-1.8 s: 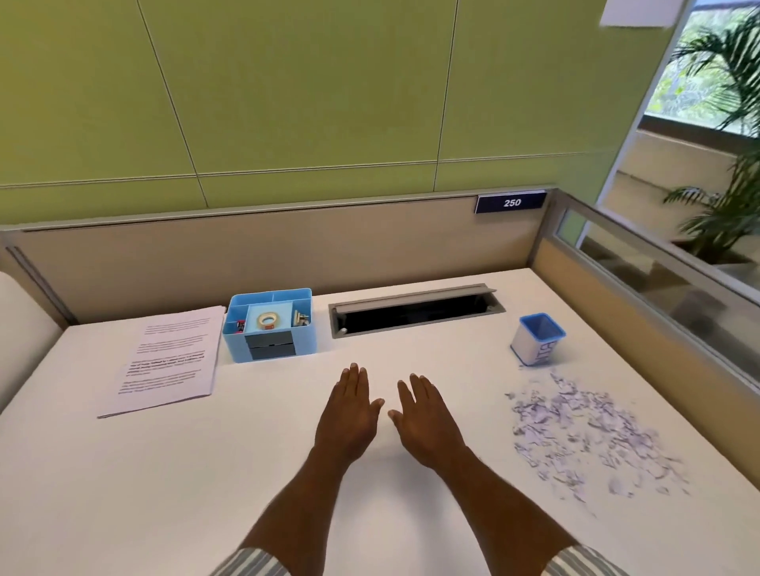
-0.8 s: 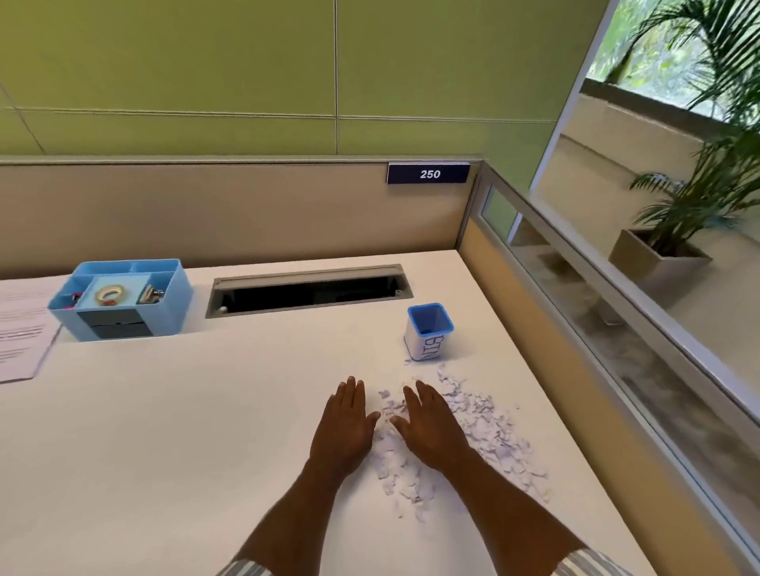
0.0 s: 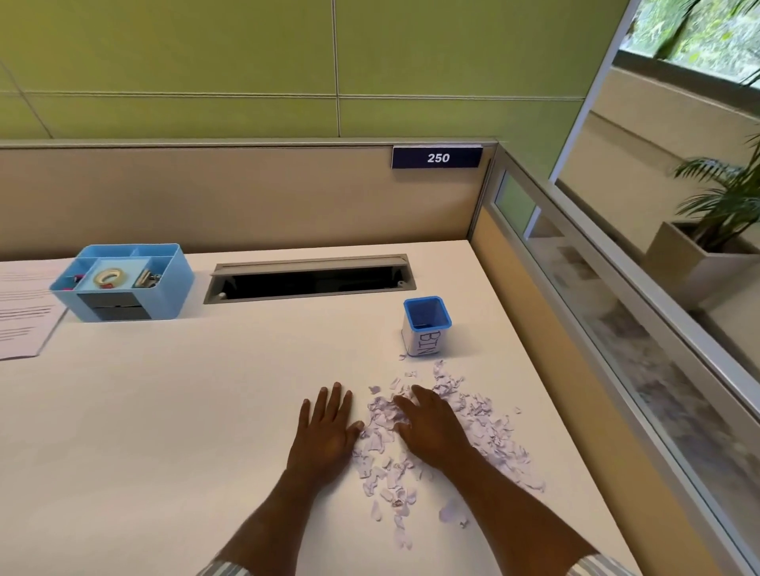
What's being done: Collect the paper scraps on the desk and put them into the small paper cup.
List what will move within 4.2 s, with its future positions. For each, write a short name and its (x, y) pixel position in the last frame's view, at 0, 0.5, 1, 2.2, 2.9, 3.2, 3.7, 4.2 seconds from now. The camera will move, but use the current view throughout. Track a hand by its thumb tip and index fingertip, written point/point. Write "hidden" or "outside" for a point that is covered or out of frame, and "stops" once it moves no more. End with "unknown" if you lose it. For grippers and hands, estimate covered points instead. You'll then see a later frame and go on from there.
torn white paper scraps: (410, 410) (401, 410) (407, 360) (421, 310) (414, 450) (420, 438) (409, 430) (414, 420)
left hand: (357, 419)/(347, 387) (376, 434)/(346, 386) (379, 438)/(346, 385) (378, 436)/(347, 385) (382, 445)/(346, 386) (385, 453)/(346, 385) (382, 442)/(347, 385) (373, 431)/(347, 386)
right hand: (394, 421)/(395, 392) (407, 418)/(395, 403) (412, 360)/(402, 356) (423, 305)/(423, 293) (421, 416)/(448, 379) (417, 416)/(425, 381) (403, 413)/(413, 377) (408, 437)/(424, 386)

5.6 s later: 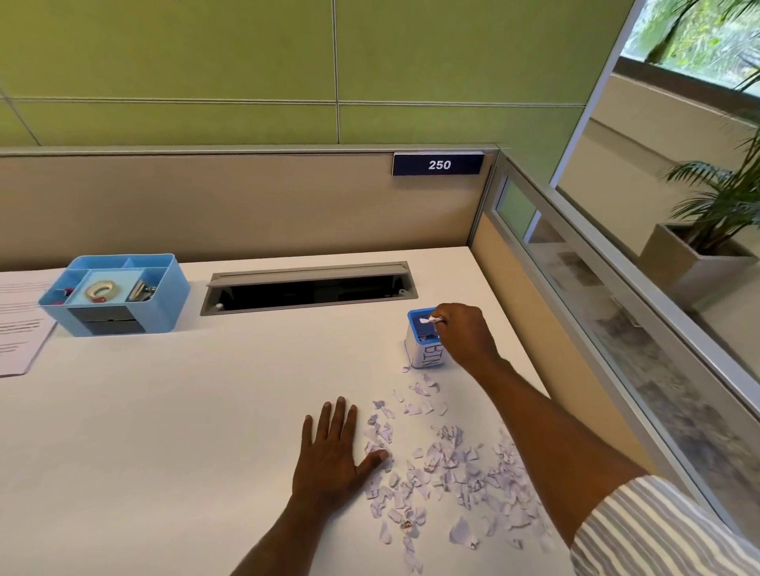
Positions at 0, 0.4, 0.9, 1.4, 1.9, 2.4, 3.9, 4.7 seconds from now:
torn white paper scraps: (432, 321) (427, 324) (447, 474) (425, 474) (439, 459) (421, 448) (425, 329) (437, 478)
right hand: (440, 319)/(435, 322) (425, 323)/(430, 320) (464, 343)/(481, 334) (430, 426)/(450, 402) (444, 479)/(464, 417) (428, 447)/(425, 414) (431, 328)/(423, 307) (469, 410)/(486, 377)

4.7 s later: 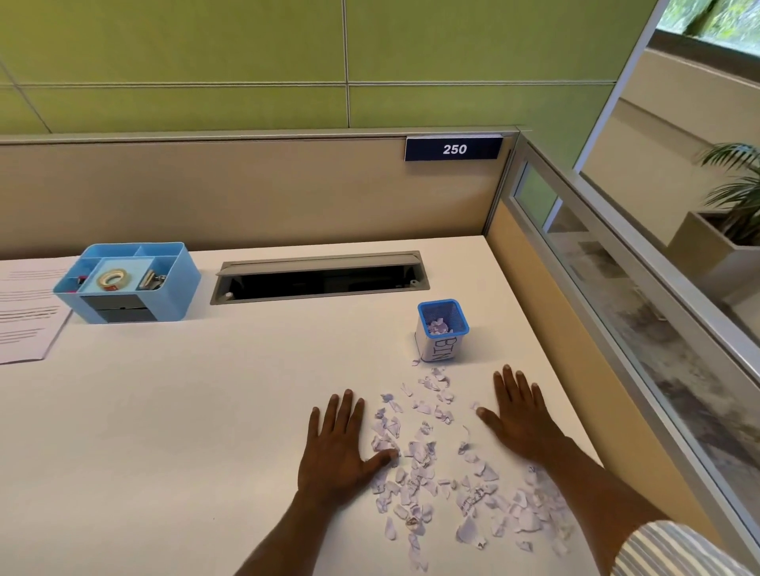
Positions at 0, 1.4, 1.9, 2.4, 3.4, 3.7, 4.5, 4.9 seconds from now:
torn white paper scraps: (445, 475) (421, 424) (424, 415) (415, 422) (425, 410) (445, 320) (461, 477) (462, 484)
left hand: (392, 448)/(360, 397) (439, 438)/(387, 396) (441, 435)/(417, 395) (440, 456)/(395, 389) (421, 403)/(429, 399) (441, 317)/(444, 315) (431, 307)/(424, 271) (441, 548)/(420, 428)
right hand: (480, 406)/(499, 372) (471, 419)/(495, 371) stops

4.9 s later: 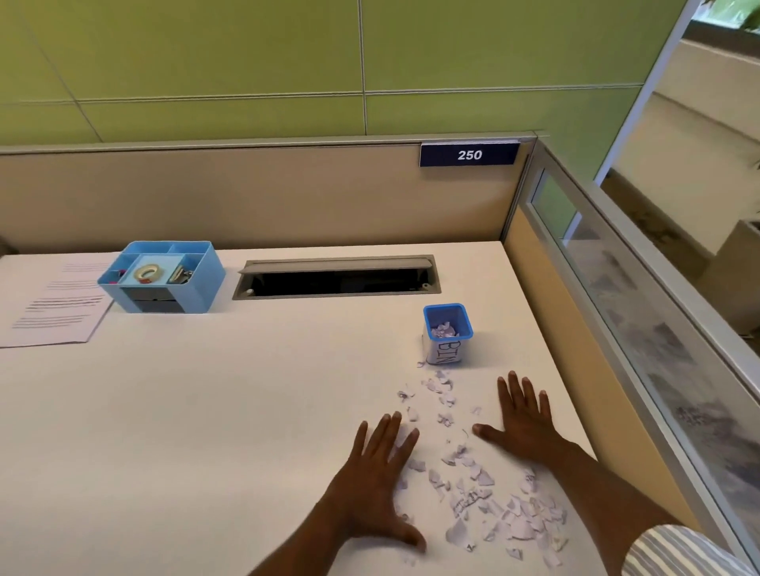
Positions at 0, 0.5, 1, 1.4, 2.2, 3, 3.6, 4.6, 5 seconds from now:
torn white paper scraps: (457, 487) (402, 439) (412, 424) (415, 408) (450, 325) (471, 473) (471, 473) (466, 487) (469, 480)
left hand: (427, 545)/(416, 427) (420, 441)/(368, 398) (427, 446)/(389, 399) (413, 442)/(425, 403) (434, 327)/(445, 321) (447, 312)/(458, 278) (378, 420)/(366, 401) (374, 418)/(366, 383) (373, 417)/(366, 384)
right hand: (472, 424)/(501, 377) (472, 424)/(501, 378) (473, 424)/(501, 378) (474, 423)/(502, 376) (474, 423)/(502, 376) (473, 424)/(503, 376) (473, 422)/(503, 376) (476, 474)/(485, 453) (435, 514)/(517, 477)

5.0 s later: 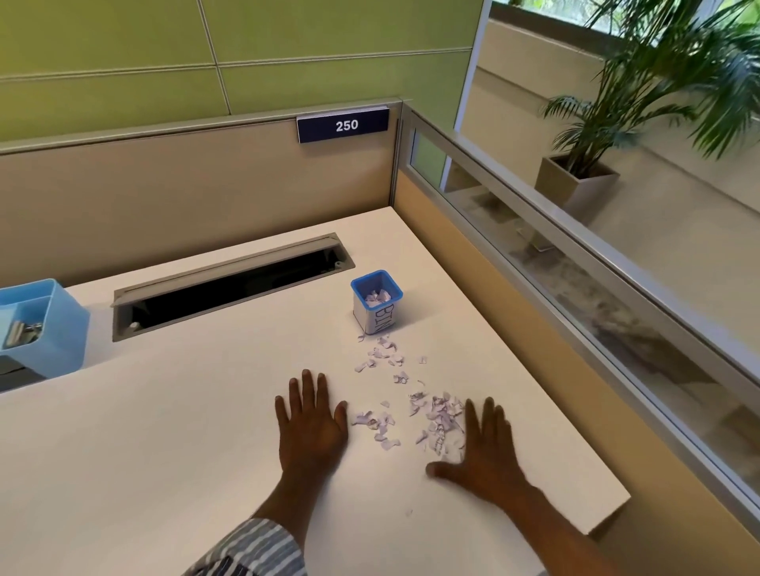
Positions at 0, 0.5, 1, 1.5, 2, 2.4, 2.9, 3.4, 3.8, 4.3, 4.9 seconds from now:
torn white paper scraps: (439, 419) (414, 398) (390, 404) (398, 373) (375, 287) (371, 287) (393, 391) (393, 391) (393, 391) (389, 403) (367, 411)
left hand: (339, 402)/(317, 375) (340, 401)/(317, 375) (339, 400)/(317, 376) (339, 401)/(318, 376) (340, 405)/(321, 386) (340, 406)/(321, 385) (340, 407)/(322, 386) (338, 402)/(319, 376) (435, 414)/(409, 383) (497, 463)/(486, 423) (450, 495)/(410, 428)
right hand: (425, 460)/(473, 400) (396, 416)/(433, 368) (394, 414)/(383, 374) (409, 367)/(401, 370) (376, 281)/(371, 282) (365, 285)/(365, 279) (413, 264)/(407, 258) (440, 360)/(438, 328) stops

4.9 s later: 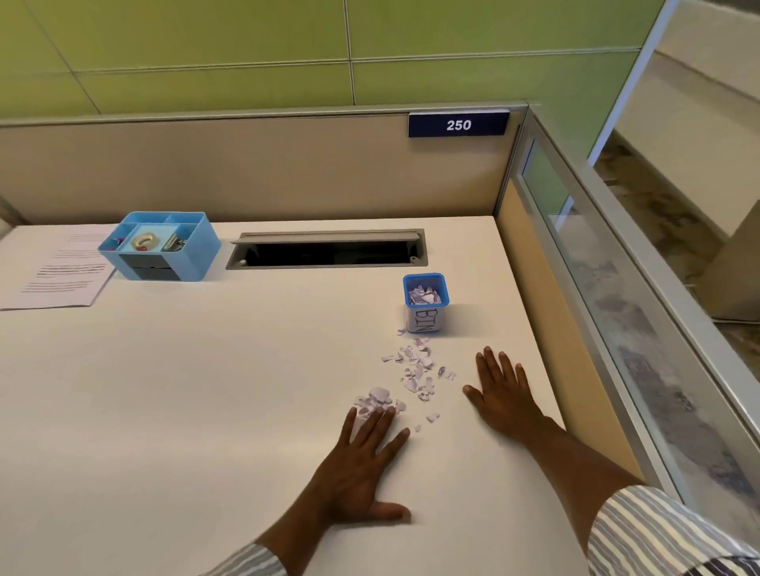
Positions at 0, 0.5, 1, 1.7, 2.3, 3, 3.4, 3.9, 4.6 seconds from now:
torn white paper scraps: (382, 401) (392, 385) (415, 368) (424, 367) (419, 367) (435, 300) (433, 292) (434, 292) (426, 294)
left hand: (410, 512)/(405, 432) (405, 384)/(355, 353) (420, 392)/(400, 355) (445, 379)/(408, 335) (425, 387)/(422, 364) (424, 294)/(432, 304) (437, 292)/(432, 285) (426, 278)/(437, 260) (436, 359)/(402, 326)

